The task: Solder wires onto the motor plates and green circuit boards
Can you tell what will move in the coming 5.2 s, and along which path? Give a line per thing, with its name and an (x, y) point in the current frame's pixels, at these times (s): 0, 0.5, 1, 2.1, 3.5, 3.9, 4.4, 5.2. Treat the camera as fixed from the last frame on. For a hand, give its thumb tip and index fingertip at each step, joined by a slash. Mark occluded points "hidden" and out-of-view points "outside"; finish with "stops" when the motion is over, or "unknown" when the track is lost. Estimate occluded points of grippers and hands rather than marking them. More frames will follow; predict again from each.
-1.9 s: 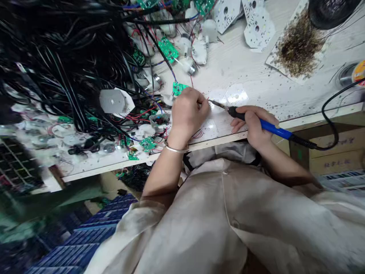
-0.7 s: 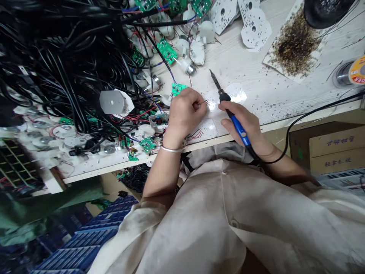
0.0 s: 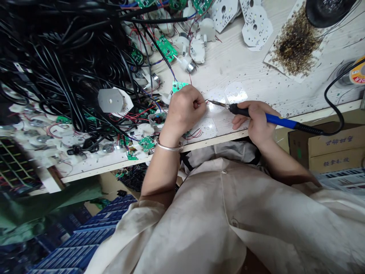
blue soldering iron: (261, 116) (262, 116) (237, 119) (323, 92) (260, 123) (260, 122) (260, 124) (242, 116)
green circuit board with cable: (180, 88) (180, 88) (180, 88) (180, 88) (180, 88) (180, 88) (180, 88) (164, 96)
white round plate: (216, 100) (216, 100) (218, 101) (216, 102) (216, 102) (216, 102) (216, 102) (185, 114)
white round plate: (236, 93) (236, 93) (236, 93) (236, 93) (236, 93) (236, 93) (236, 93) (227, 103)
left hand: (199, 104)/(201, 109) (200, 104)/(200, 108) (203, 103)/(203, 107) (203, 100)/(207, 100) (208, 100)/(207, 105) (209, 100)/(208, 105) (208, 100)/(207, 104) (184, 119)/(182, 123)
right hand: (251, 102)/(236, 107) (254, 101)/(238, 107) (221, 122)/(217, 108) (329, 74)/(319, 65) (249, 111)/(237, 112) (249, 111)/(237, 112) (253, 114)/(240, 112) (232, 118)/(227, 102)

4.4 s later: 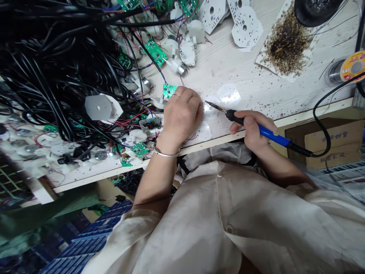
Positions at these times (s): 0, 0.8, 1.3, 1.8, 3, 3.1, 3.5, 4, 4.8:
blue soldering iron: (254, 126) (236, 118) (233, 122) (230, 118) (219, 118) (220, 119) (221, 118) (221, 118) (243, 120)
green circuit board with cable: (169, 91) (156, 100) hidden hidden hidden hidden hidden hidden hidden
green circuit board with cable: (155, 53) (155, 53) (155, 53) hidden (150, 97) stops
white round plate: (209, 106) (179, 118) hidden hidden hidden hidden hidden hidden hidden
white round plate: (229, 94) (221, 105) (217, 107) (216, 103) (204, 100) stops
left hand: (201, 103)/(201, 107) (178, 122)/(176, 126) (182, 102)/(175, 104) (172, 81)/(165, 85) (192, 101)/(191, 104) (192, 100)/(193, 102) (193, 99)/(194, 101) (194, 101)/(196, 107) (191, 101)/(194, 108)
right hand: (246, 116)/(234, 115) (226, 120)/(221, 105) (223, 120)/(220, 105) (222, 118)/(216, 104) (209, 117)/(204, 103) (211, 117)/(205, 104) (210, 118)/(204, 104) (212, 122)/(206, 106) (228, 109)/(220, 110)

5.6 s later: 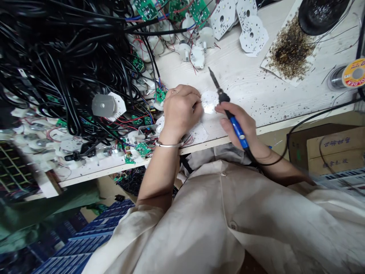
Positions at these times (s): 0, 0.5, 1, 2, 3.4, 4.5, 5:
blue soldering iron: (233, 119) (223, 122) (224, 121) (324, 95) (254, 125) (251, 122) (232, 116)
left hand: (199, 102)/(200, 107) (184, 112)/(181, 108) (196, 102)/(196, 101) (195, 102)/(198, 101) (202, 102)/(202, 106) stops
right hand: (222, 121)/(219, 106) (214, 123)/(207, 109) (214, 122)/(208, 107) (334, 74)/(318, 69) (243, 117)/(233, 113) (238, 112)/(229, 111) (221, 122)/(220, 101)

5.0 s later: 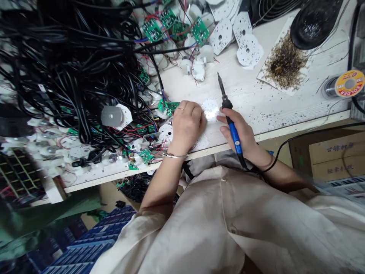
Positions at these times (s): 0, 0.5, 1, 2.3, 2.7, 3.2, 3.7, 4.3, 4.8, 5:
blue soldering iron: (232, 124) (227, 128) (226, 125) (252, 137) (252, 129) (253, 128) (229, 131) (252, 136) (252, 134) (253, 133)
left hand: (202, 112)/(202, 116) (201, 114)/(201, 115) (210, 44)/(215, 43) (201, 116)/(201, 121) (201, 116)/(202, 120) (200, 115)/(201, 120) (203, 116)/(203, 118) stops
right hand: (221, 130)/(220, 111) (218, 128)/(215, 115) (219, 127)/(215, 112) (242, 128)/(232, 126) (239, 119)/(229, 122) (241, 117)/(231, 120) (220, 132)/(217, 118) (242, 126)/(232, 126) (238, 123)/(229, 124) (240, 122)/(230, 124)

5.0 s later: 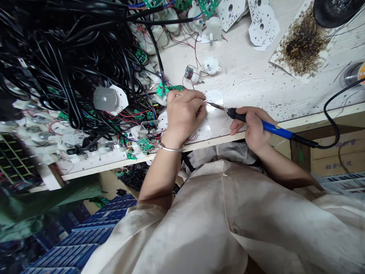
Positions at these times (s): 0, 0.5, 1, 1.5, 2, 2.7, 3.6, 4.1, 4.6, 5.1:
blue soldering iron: (261, 123) (269, 126) (281, 103) (261, 75) (242, 114) (234, 108) (230, 116) (229, 117) (226, 122) (225, 115)
white round plate: (214, 101) (214, 101) (214, 101) (176, 115) (172, 126) stops
small white motor with wires: (192, 74) (192, 74) (192, 74) (181, 103) (182, 102) hidden hidden hidden hidden hidden
white round plate: hidden hidden (275, 19) (261, 28) (250, 54) stops
left hand: (204, 104)/(206, 107) (204, 103)/(206, 109) (197, 98)/(201, 100) (157, 111)/(162, 113) (159, 111)/(149, 96) (150, 75)/(153, 78) (152, 63)/(149, 56) (131, 61)/(126, 33) (148, 59)/(147, 67) (144, 72)/(149, 67)
right hand: (248, 111)/(236, 112) (266, 113)/(250, 110) (260, 105)/(261, 87) (253, 72)/(243, 63) (236, 114)/(229, 104) (227, 109)/(222, 96) (226, 117)/(215, 106) (227, 116)/(214, 106) (225, 116)/(213, 109) (225, 115)/(214, 106)

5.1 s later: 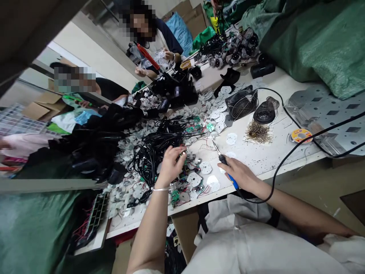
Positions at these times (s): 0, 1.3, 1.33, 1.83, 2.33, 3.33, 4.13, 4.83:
blue soldering iron: (228, 170) (229, 164) (229, 164) (242, 169) (241, 166) hidden (300, 154) (303, 151)
white round plate: (206, 167) (219, 161) stops
left hand: (186, 154)/(188, 151) (216, 158)/(217, 160) (216, 159)/(217, 160) (214, 161)/(216, 164) (213, 162)/(216, 164) (214, 161)/(216, 164) (207, 167)/(213, 163) (210, 165)/(212, 165)
right hand: (228, 170)/(219, 165) (226, 162)/(218, 157) (226, 163)/(219, 157) (234, 165)/(230, 164) (231, 159)/(229, 162) unknown

